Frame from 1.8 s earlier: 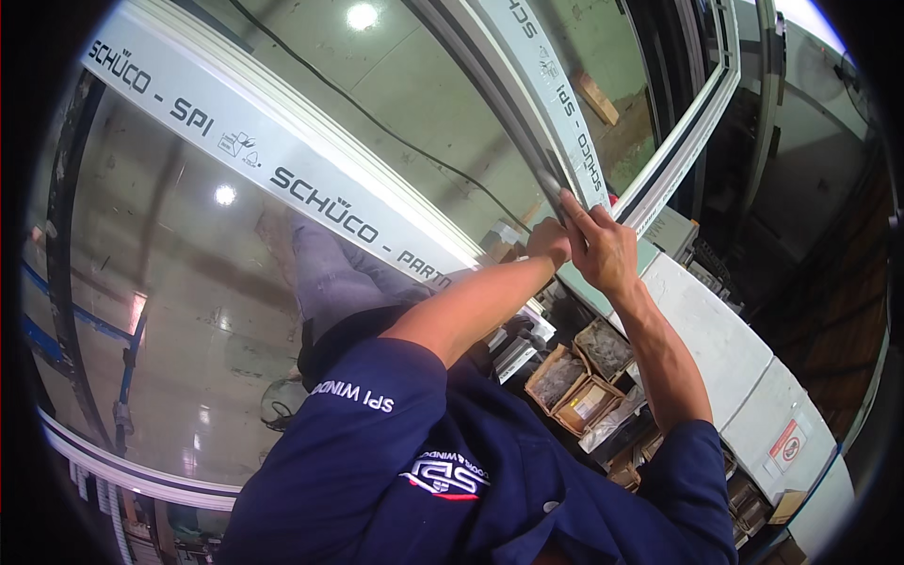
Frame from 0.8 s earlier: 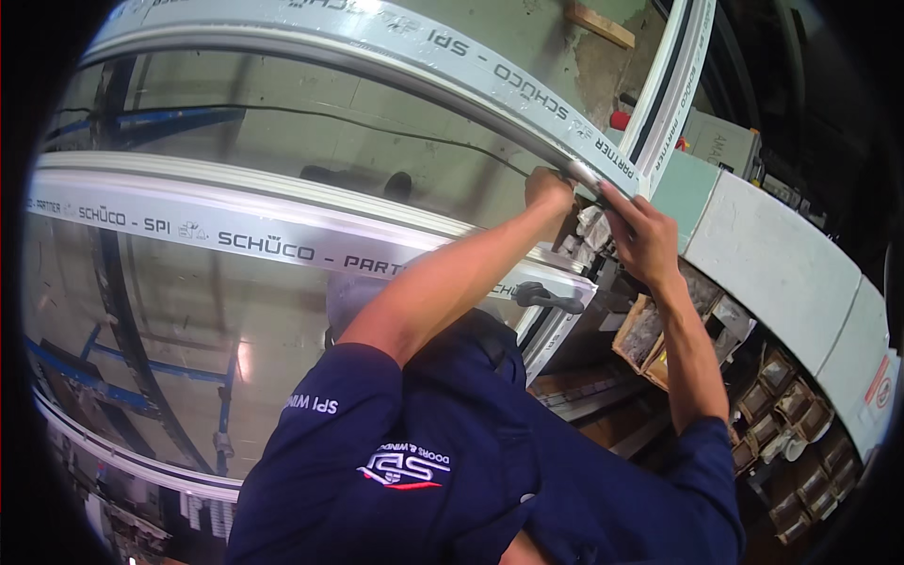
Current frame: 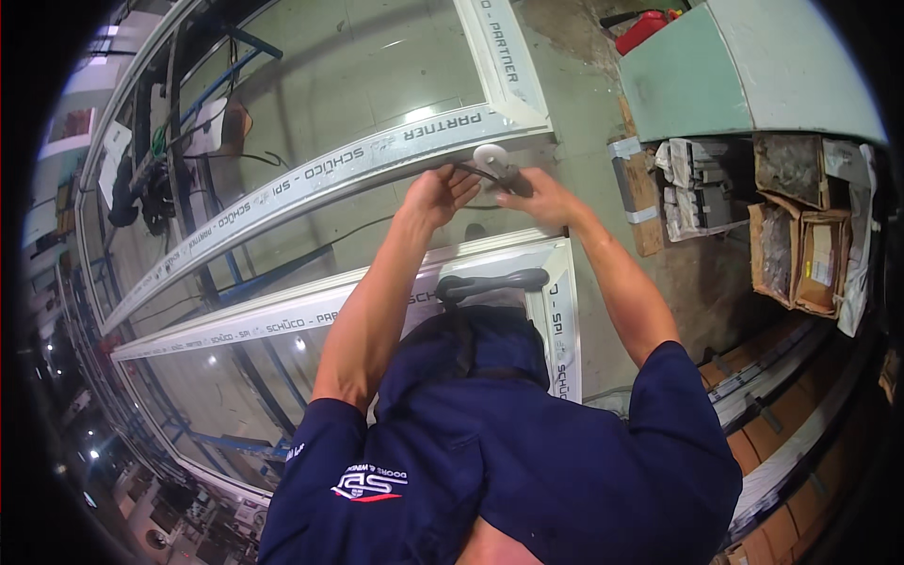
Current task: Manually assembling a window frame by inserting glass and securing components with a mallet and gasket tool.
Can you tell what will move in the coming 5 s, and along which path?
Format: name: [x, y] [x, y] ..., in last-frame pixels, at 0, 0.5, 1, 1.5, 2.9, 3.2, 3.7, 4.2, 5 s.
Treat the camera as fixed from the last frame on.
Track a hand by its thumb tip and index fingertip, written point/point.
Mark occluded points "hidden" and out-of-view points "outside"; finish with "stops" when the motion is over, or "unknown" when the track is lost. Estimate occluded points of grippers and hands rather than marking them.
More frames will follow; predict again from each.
gasket roller with black handle and white wheel: [508, 175] [579, 133] [588, 125] [585, 125] [565, 208] [465, 222] [375, 191] [371, 191] [365, 195]
long black rubber gasket strip: [463, 169] [508, 157] [513, 177] [500, 190] [462, 188] [559, 182] [485, 188] [482, 188] [463, 190]
left hand: [449, 161]/[469, 162] [453, 162]/[469, 176] [566, 132]/[569, 126] [563, 151]/[563, 141] [570, 145]/[570, 144] [581, 148]/[584, 145] stops
right hand: [502, 198]/[506, 193] [574, 150]/[589, 154] [573, 143]/[573, 139] [568, 142]/[568, 140] [568, 221]/[563, 194] [438, 244]/[476, 215] [361, 183]/[366, 195] [346, 191]/[343, 197] [342, 196]/[340, 203]

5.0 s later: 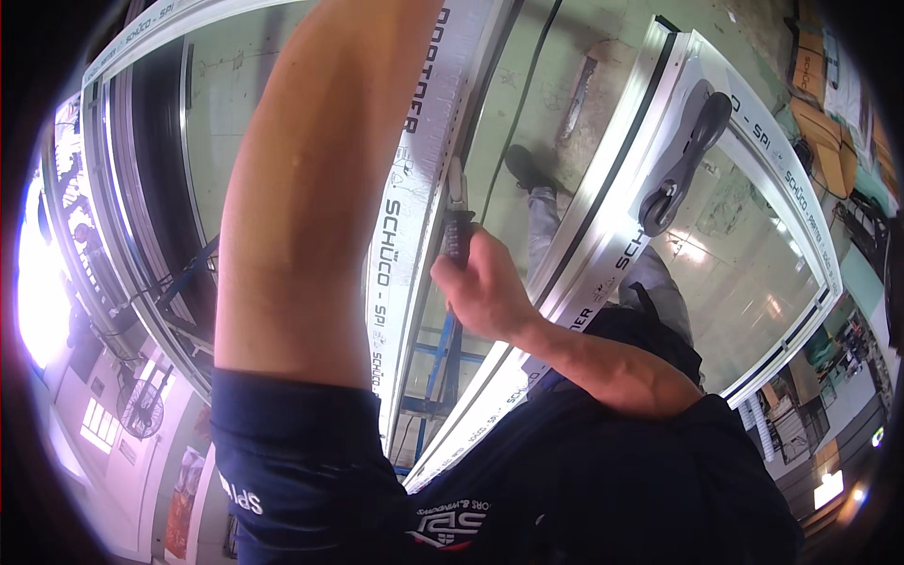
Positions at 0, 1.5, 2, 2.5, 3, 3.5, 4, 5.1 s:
gasket roller with black handle and white wheel: [458, 223] [472, 123] [457, 175] [457, 167] [459, 148] [495, 100] [460, 173] [454, 170]
long black rubber gasket strip: [523, 96] [530, 82] [521, 81] [517, 99] [523, 83] [533, 75] [522, 92] [521, 121]
right hand: [440, 253]/[448, 259] [442, 180]/[444, 158] [448, 180]/[442, 204] [431, 213]/[435, 202] [458, 145]/[439, 180] [489, 112]/[464, 162] [446, 177]/[441, 182] [444, 187]/[440, 217]

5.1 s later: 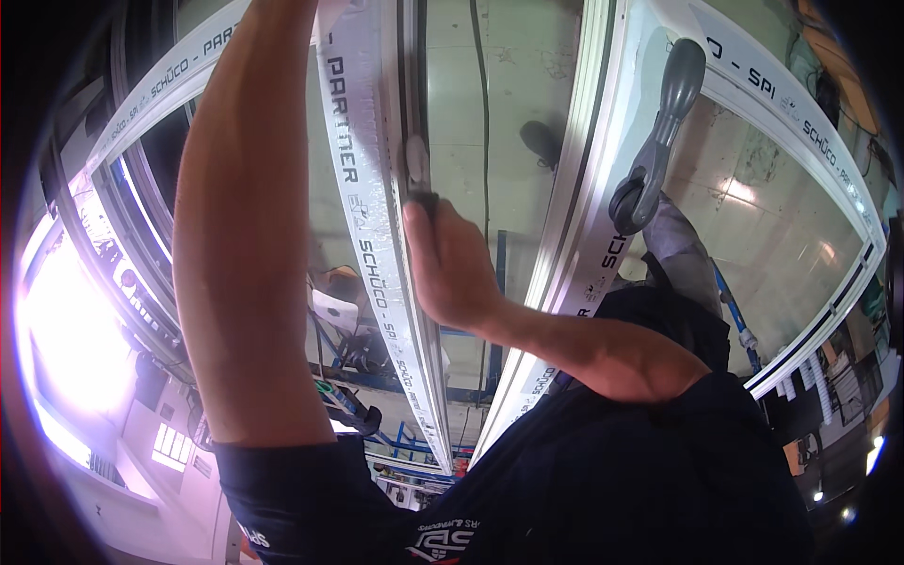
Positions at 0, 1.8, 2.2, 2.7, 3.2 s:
gasket roller with black handle and white wheel: [421, 192] [416, 158] outside outside hidden
long black rubber gasket strip: [486, 120] [496, 109] [471, 34] [468, 20] [545, 19]
right hand: [409, 215]/[421, 238] [402, 175]/[409, 211] outside outside outside

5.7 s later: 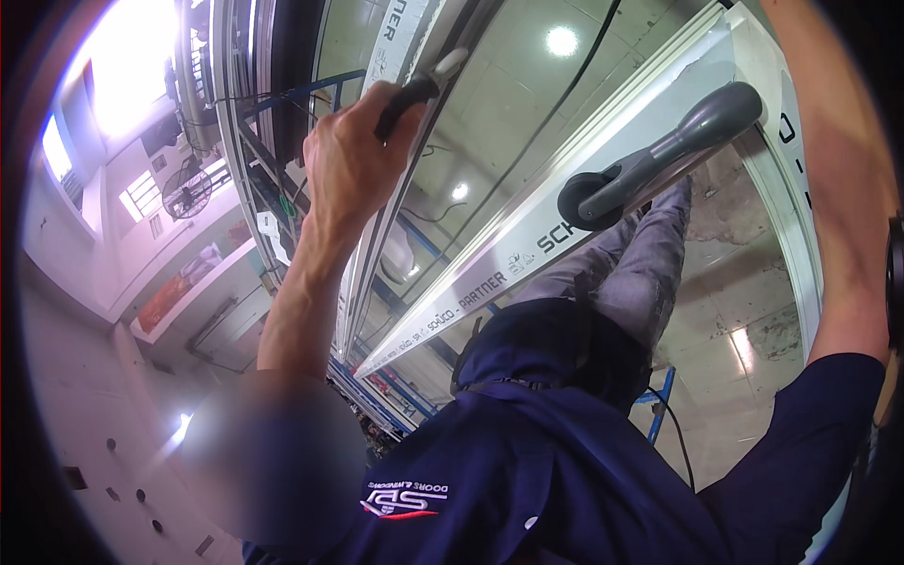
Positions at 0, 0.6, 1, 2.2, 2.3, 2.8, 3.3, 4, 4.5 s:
gasket roller with black handle and white wheel: [414, 96] [423, 78] [423, 81] [437, 57] [449, 39] [465, 11] [458, 41] outside [498, 27]
long black rubber gasket strip: [562, 99] [587, 84] [558, 71] [588, 73] [580, 67] [590, 65] [586, 70] [589, 59] [586, 50]
left hand: [420, 109]/[405, 98] [437, 83]/[418, 73] [425, 99]/[406, 93] [440, 73]/[429, 45] [448, 59]/[435, 32] [456, 40]/[449, 9] [454, 63]/[443, 34] outside [484, 44]/[483, 23]

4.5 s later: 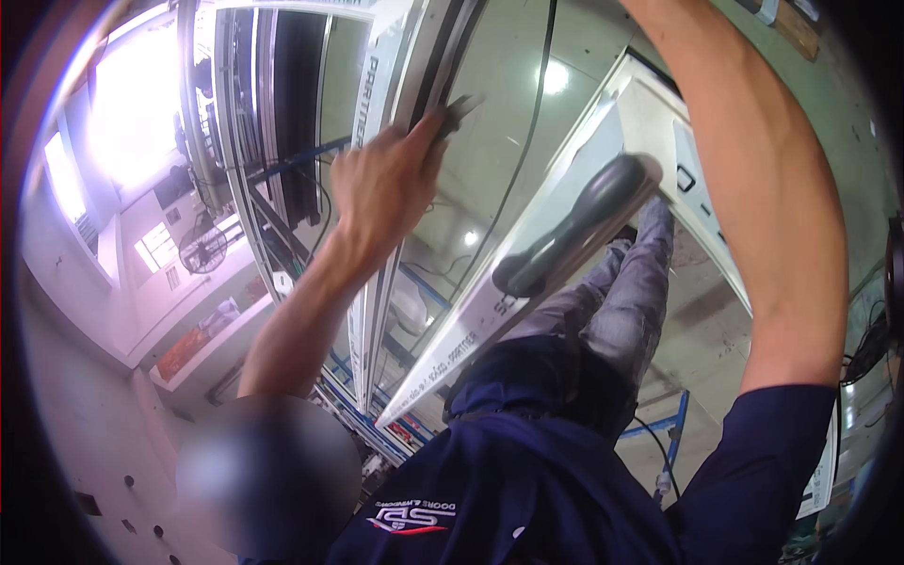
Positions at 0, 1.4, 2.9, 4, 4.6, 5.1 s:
gasket roller with black handle and white wheel: [448, 121] [437, 88] [419, 107] [420, 92] [446, 30] [427, 55]
long black rubber gasket strip: [534, 120] [519, 105] [531, 114] [533, 121] [535, 105] [545, 99]
left hand: [438, 140]/[436, 118] [430, 119]/[424, 85] [422, 124]/[409, 92] [415, 111]/[410, 86] [444, 51]/[433, 23] [421, 77]/[411, 46]

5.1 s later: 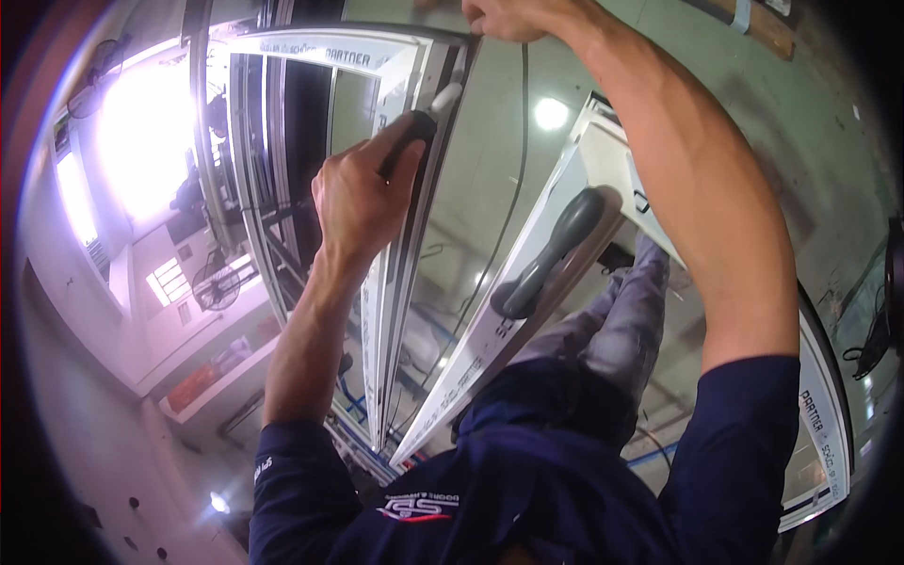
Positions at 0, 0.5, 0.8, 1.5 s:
gasket roller with black handle and white wheel: [421, 126] [429, 141] [432, 141] [445, 104]
long black rubber gasket strip: [524, 155] [506, 148] [512, 160] [517, 154]
left hand: [417, 146]/[408, 118] [424, 161]/[418, 133] [429, 163]/[422, 134] [439, 126]/[431, 100]

